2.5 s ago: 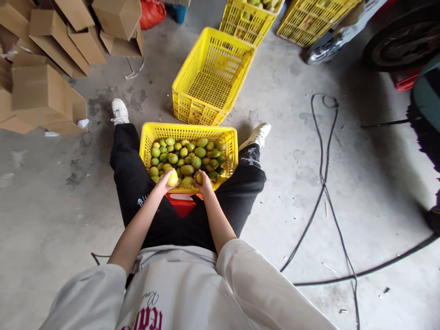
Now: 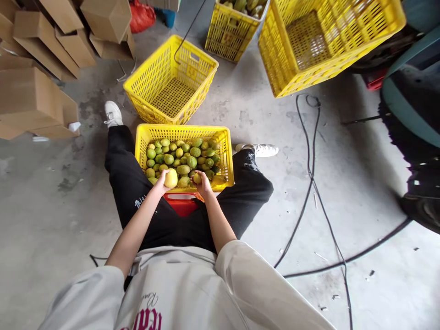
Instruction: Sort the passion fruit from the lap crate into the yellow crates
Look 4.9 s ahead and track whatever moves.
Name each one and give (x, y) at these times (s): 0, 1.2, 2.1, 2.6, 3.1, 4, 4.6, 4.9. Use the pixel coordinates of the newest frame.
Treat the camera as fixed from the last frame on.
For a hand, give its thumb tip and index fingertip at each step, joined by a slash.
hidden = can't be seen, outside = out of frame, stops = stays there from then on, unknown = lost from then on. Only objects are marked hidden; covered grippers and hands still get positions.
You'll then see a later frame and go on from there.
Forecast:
large yellow passion fruit: hidden (170, 176) (168, 138) (179, 93) stops
small yellow passion fruit: (197, 178) (194, 178) (192, 180) (190, 181) (205, 130) (190, 111) stops
yellow plastic crate: (171, 82) (171, 82) (171, 82) (171, 82) (171, 82) (153, 87) (153, 90) (153, 90)
yellow plastic crate with red string: (323, 41) (323, 41) (323, 41) (323, 41) (323, 41) (323, 41) (226, 81) (218, 86)
right hand: (197, 172)/(196, 172) (190, 172)/(191, 173) (193, 171)/(191, 174) (193, 171)/(192, 174) (207, 125)/(210, 120) (192, 168)/(196, 163) (194, 129)/(200, 120) (187, 133)/(191, 125)

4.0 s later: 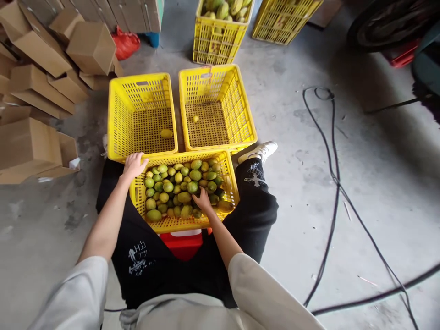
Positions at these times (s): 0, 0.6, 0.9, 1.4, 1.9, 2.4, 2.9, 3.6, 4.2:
large green passion fruit: hidden hidden hidden hidden hidden hidden hidden (169, 205) (161, 227)
yellow-green passion fruit: hidden hidden hidden hidden hidden hidden hidden (200, 183) (183, 221)
yellow plastic crate with red string: (216, 108) (211, 114) (205, 113) stops
left hand: (147, 159)/(145, 155) (174, 209)/(173, 204) (175, 206)/(174, 203) (176, 210)/(176, 208) (169, 200)/(167, 194) (172, 193)/(172, 184) (176, 203)/(171, 193) (176, 198)/(172, 196) (161, 221)/(161, 217)
right hand: (193, 195)/(198, 188) (188, 156)/(194, 145) (182, 160)/(185, 150) (193, 193)/(190, 181) (186, 192)/(186, 182) (188, 190)/(191, 186) (179, 184)/(176, 178) (196, 181)/(202, 183) (185, 217)/(182, 212)

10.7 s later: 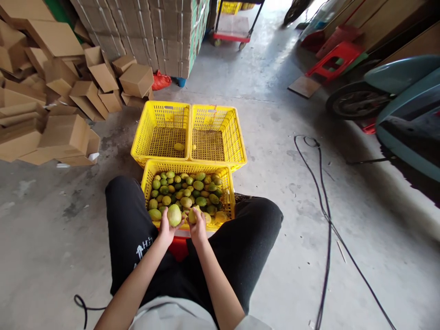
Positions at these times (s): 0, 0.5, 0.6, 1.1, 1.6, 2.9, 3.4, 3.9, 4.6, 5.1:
left hand: (169, 207)/(175, 208) (171, 205)/(175, 208) (172, 206)/(175, 208) (175, 207)/(174, 208) (172, 208)/(175, 210) (173, 209)/(179, 210) (171, 210)/(178, 212) (178, 208)/(177, 210) stops

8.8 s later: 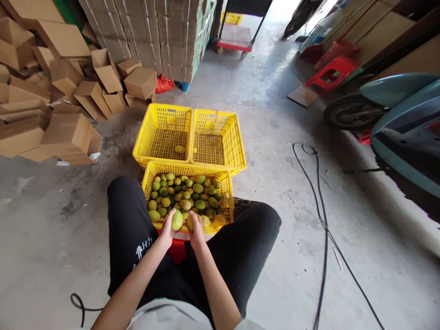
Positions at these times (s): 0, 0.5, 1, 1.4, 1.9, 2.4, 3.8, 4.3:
left hand: (176, 209)/(176, 211) (175, 209)/(178, 211) (171, 211)/(176, 212) (175, 208)/(178, 211) (176, 211)/(179, 212) (176, 210)/(178, 213) (186, 213)/(184, 217) (187, 214)/(181, 216)

